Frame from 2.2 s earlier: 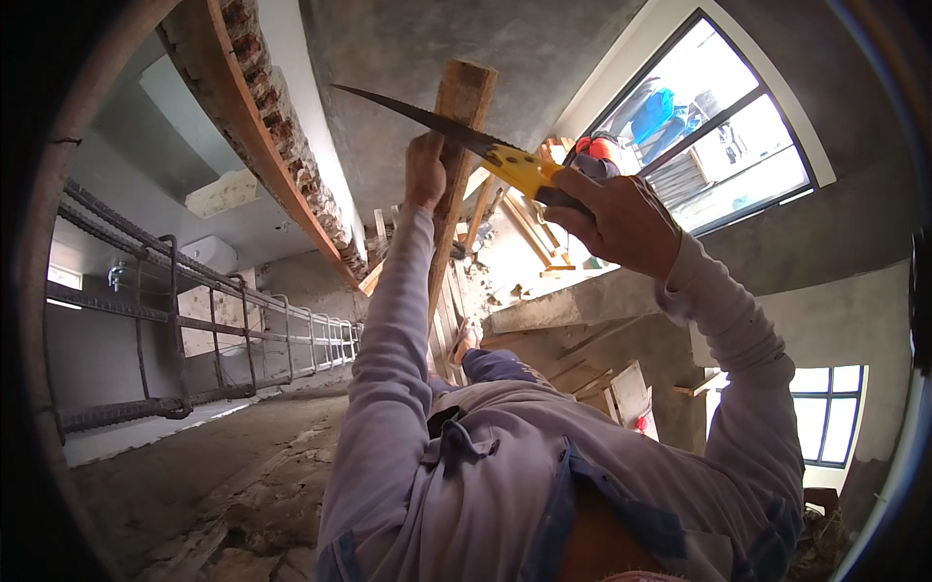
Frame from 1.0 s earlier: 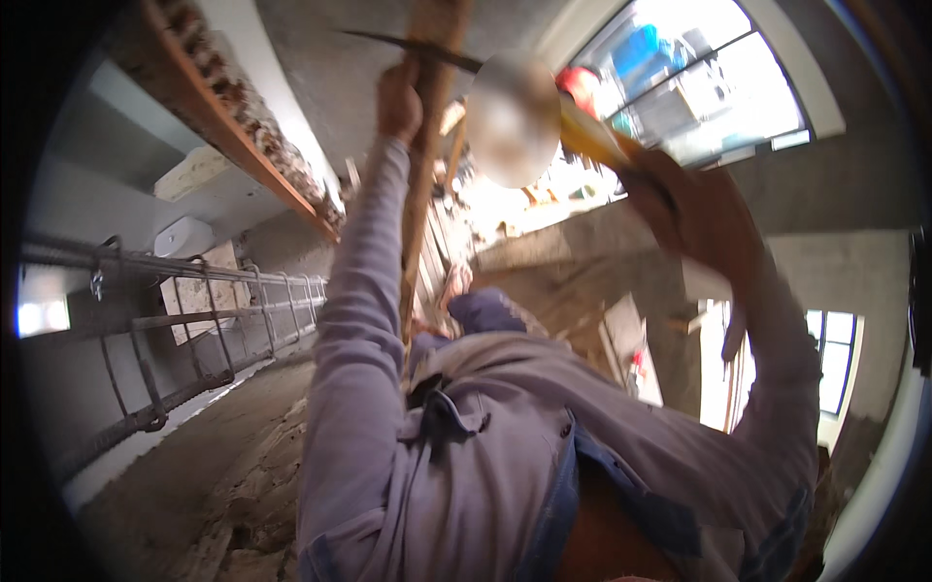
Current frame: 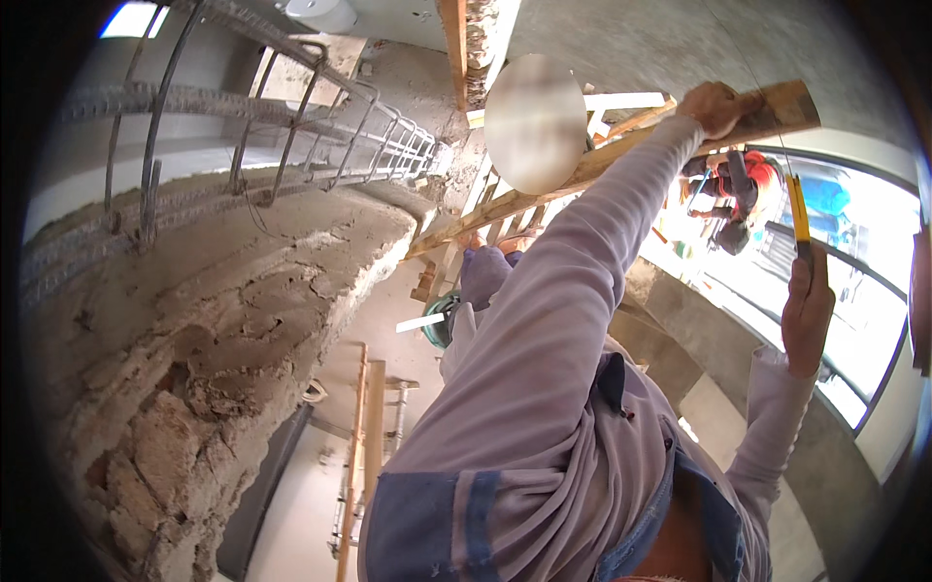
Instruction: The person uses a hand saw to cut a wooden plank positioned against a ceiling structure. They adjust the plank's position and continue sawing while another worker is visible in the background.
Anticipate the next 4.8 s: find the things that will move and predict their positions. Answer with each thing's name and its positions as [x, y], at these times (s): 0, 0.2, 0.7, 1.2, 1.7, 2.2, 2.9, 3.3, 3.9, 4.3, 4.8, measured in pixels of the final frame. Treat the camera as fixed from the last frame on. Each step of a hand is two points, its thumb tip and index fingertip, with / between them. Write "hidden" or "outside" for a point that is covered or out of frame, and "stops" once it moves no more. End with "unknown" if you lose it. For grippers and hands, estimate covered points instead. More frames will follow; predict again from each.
yellow-handled hand saw: [795, 196] [788, 172] [766, 167] [764, 129] [784, 220] [777, 192] [773, 206] [764, 169] [772, 242] [750, 123] [776, 240]
long wooden plank: [597, 164] [591, 156] [718, 106] [678, 109] [681, 111] [679, 114] [678, 110] [681, 121] [682, 120] [659, 136] [660, 132]
left hand: [751, 98]/[733, 111] [745, 88]/[733, 108] [730, 96]/[722, 111] [709, 71]/[698, 85] [704, 73]/[698, 81] [710, 72]/[699, 91] [705, 69]/[693, 88] [706, 82]/[698, 97] [703, 76]/[691, 89] [708, 125]/[696, 95] [699, 124]/[694, 99]
right hand: [802, 255]/[805, 237] [796, 238]/[793, 223] [775, 229]/[771, 210] [767, 207]/[778, 197] [782, 312]/[801, 281] [779, 265]/[786, 248] [768, 302]/[785, 278] [758, 249]/[771, 236] [764, 320]/[783, 297] [751, 177]/[761, 172] [770, 319]/[785, 298]

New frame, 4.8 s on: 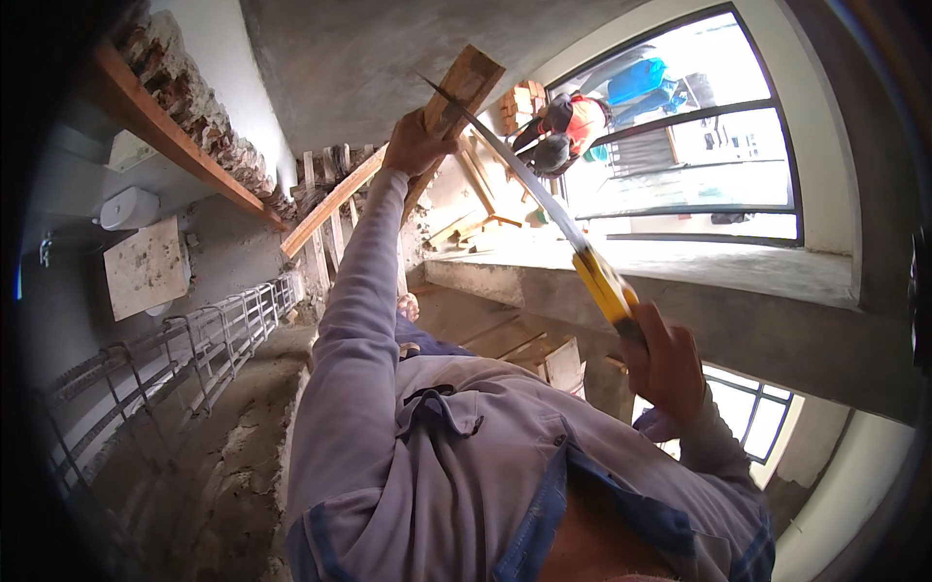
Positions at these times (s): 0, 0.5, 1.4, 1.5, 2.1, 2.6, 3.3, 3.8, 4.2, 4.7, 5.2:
yellow-handled hand saw: [565, 226] [535, 192] [498, 155] [469, 132] [488, 152] [492, 158] [507, 161] [482, 142] [458, 133] [492, 151] [464, 129]
long wooden plank: [422, 178] [423, 180] [426, 182] [429, 181] [421, 182] [417, 180] [427, 182] [430, 185] [446, 128] stops
right hand: [603, 307]/[609, 273] [575, 273]/[580, 240] [543, 231]/[543, 214] [518, 200]/[519, 182] [544, 234]/[541, 210] [550, 236]/[541, 212] [567, 236]/[560, 220] [544, 219]/[544, 206] [489, 180]/[498, 169] [545, 229]/[545, 211] [516, 197]/[519, 185]

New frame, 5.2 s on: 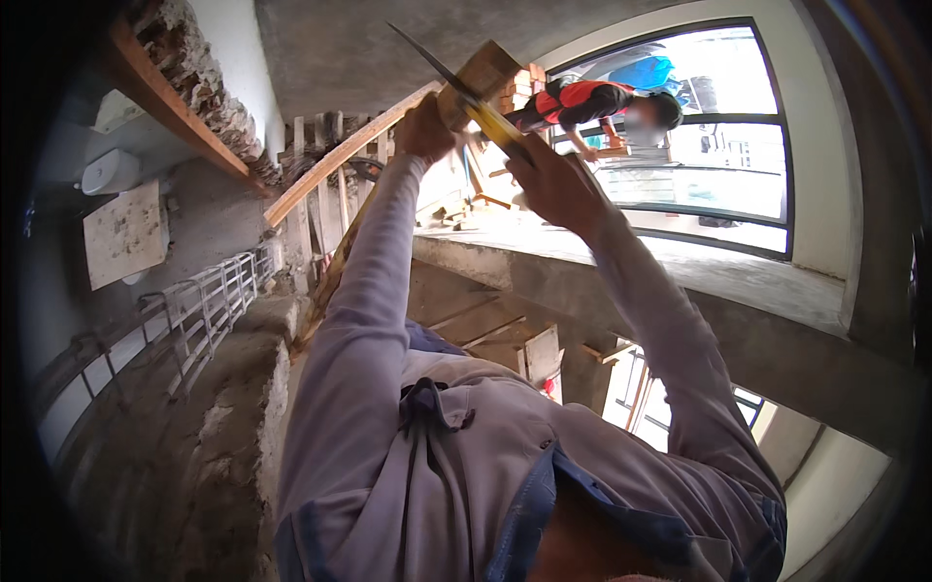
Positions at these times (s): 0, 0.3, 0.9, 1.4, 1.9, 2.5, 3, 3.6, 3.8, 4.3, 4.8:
yellow-handled hand saw: [476, 106] [565, 209] [498, 129] [477, 114] [464, 105] [451, 103] [453, 111] [523, 199] [468, 125] [457, 111] [460, 113]
long wooden plank: [454, 108] [440, 98] [450, 104] [455, 109] [450, 111] [439, 115] [438, 117] [422, 112] [419, 114] [440, 89] [445, 91]
left hand: [461, 135]/[444, 104] [448, 127]/[430, 98] [459, 133]/[439, 107] [460, 138]/[443, 110] [457, 136]/[441, 109] [451, 137]/[436, 110] [449, 136]/[433, 110] [434, 136]/[423, 115] [438, 139]/[422, 120] stops
right hand: [527, 182]/[529, 169] [605, 282]/[599, 252] [543, 206]/[543, 189] [533, 190]/[527, 176] [512, 173]/[514, 165] [489, 155]/[496, 152] [505, 176]/[500, 165] [546, 263]/[554, 248] [498, 193]/[508, 184] [469, 169]/[483, 162] [472, 163]/[482, 154]

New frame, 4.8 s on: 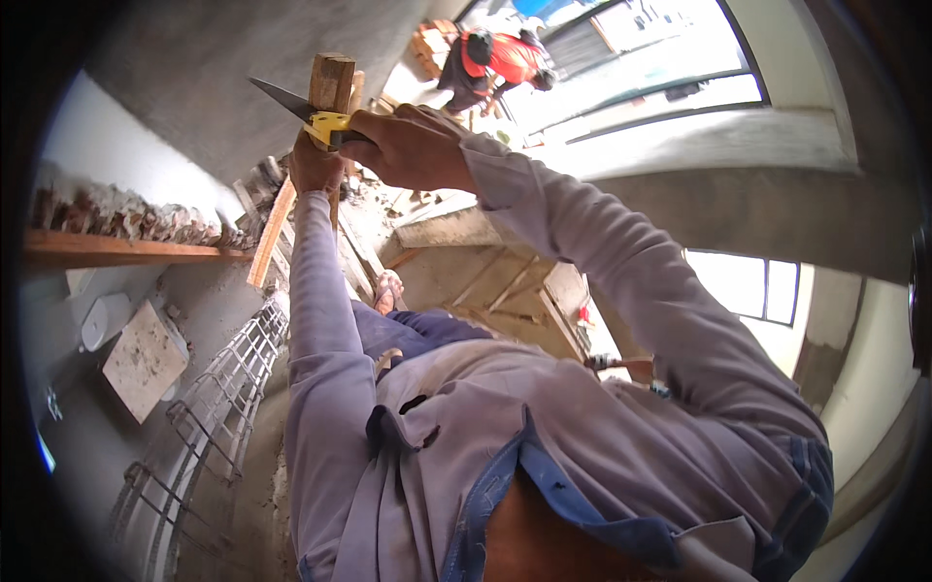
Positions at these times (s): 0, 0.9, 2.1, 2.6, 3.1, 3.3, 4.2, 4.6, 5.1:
yellow-handled hand saw: [320, 122] [326, 118] [410, 168] [413, 169] [414, 171] [395, 145] [438, 160] [443, 170] [441, 175]
long wooden plank: [328, 99] [333, 99] [322, 132] [320, 129] [322, 131] [339, 130] [342, 126] [336, 125] [334, 126]
right hand: [354, 161]/[366, 145] [360, 160]/[371, 149] [472, 218]/[463, 191] [488, 227]/[474, 195] [493, 224]/[477, 192] [453, 193]/[446, 168] [502, 209]/[489, 195] [518, 225]/[505, 193] [524, 231]/[509, 205]

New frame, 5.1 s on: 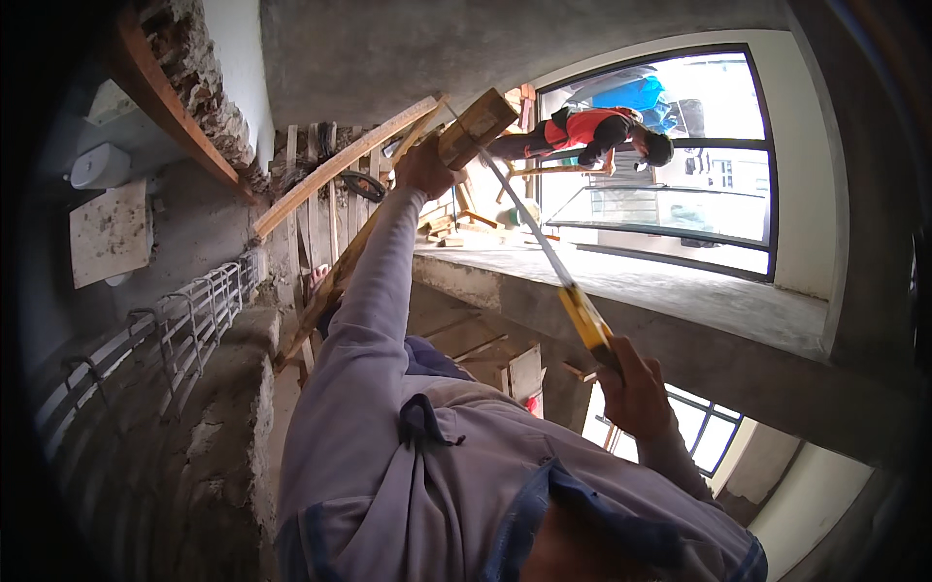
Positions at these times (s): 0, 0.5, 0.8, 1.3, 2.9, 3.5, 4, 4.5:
yellow-handled hand saw: [556, 266] [558, 267] [477, 148] [484, 158] [496, 187] [549, 264] [539, 252] [524, 226]
right hand: [594, 344]/[592, 319] [596, 339]/[592, 319] [506, 209]/[510, 200] [514, 216]/[514, 204] [548, 288]/[543, 267] [580, 333]/[577, 310] [568, 323]/[569, 310] [552, 298]/[552, 276]

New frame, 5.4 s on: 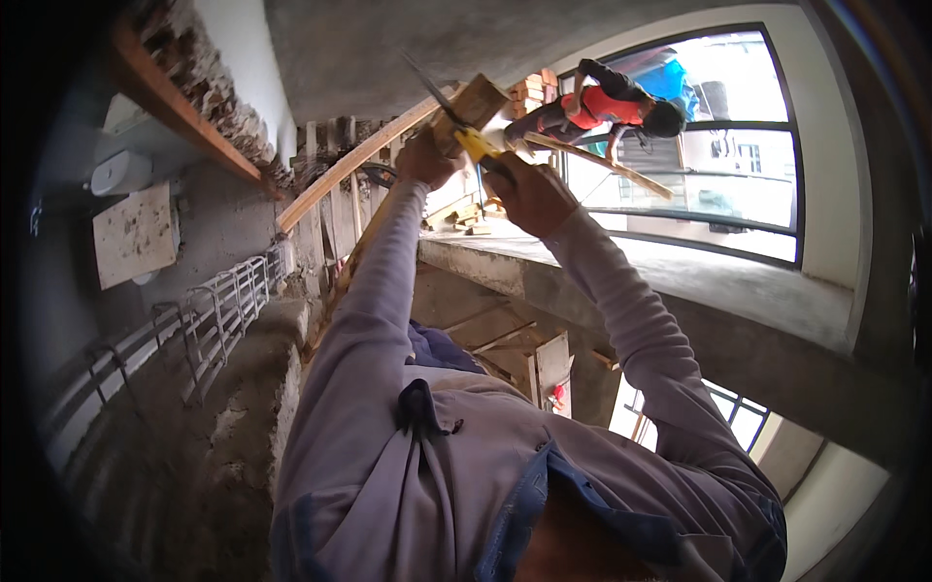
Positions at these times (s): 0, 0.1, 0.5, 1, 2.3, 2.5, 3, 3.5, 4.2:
yellow-handled hand saw: [466, 134] [465, 141] [460, 130] [450, 131] [486, 146] [518, 203] [490, 178] [460, 152] [558, 259]
long wooden plank: [449, 134] [445, 139] [449, 142] [439, 143] [448, 148] [432, 141] [441, 154] [432, 148] [435, 141]
left hand: [462, 158]/[438, 135] [461, 163]/[439, 140] [463, 159]/[441, 138] [448, 152]/[430, 131] [457, 158]/[435, 146] [442, 155]/[424, 142] [444, 165]/[421, 151] [443, 161]/[421, 146] [437, 158]/[414, 144]
right hand: [492, 179]/[498, 171] [504, 200]/[513, 191] [482, 172]/[492, 168] [483, 175]/[486, 164] [546, 259]/[548, 244] [560, 291]/[564, 267] [522, 252]/[526, 231] [501, 223]/[507, 206] [598, 332]/[599, 304]

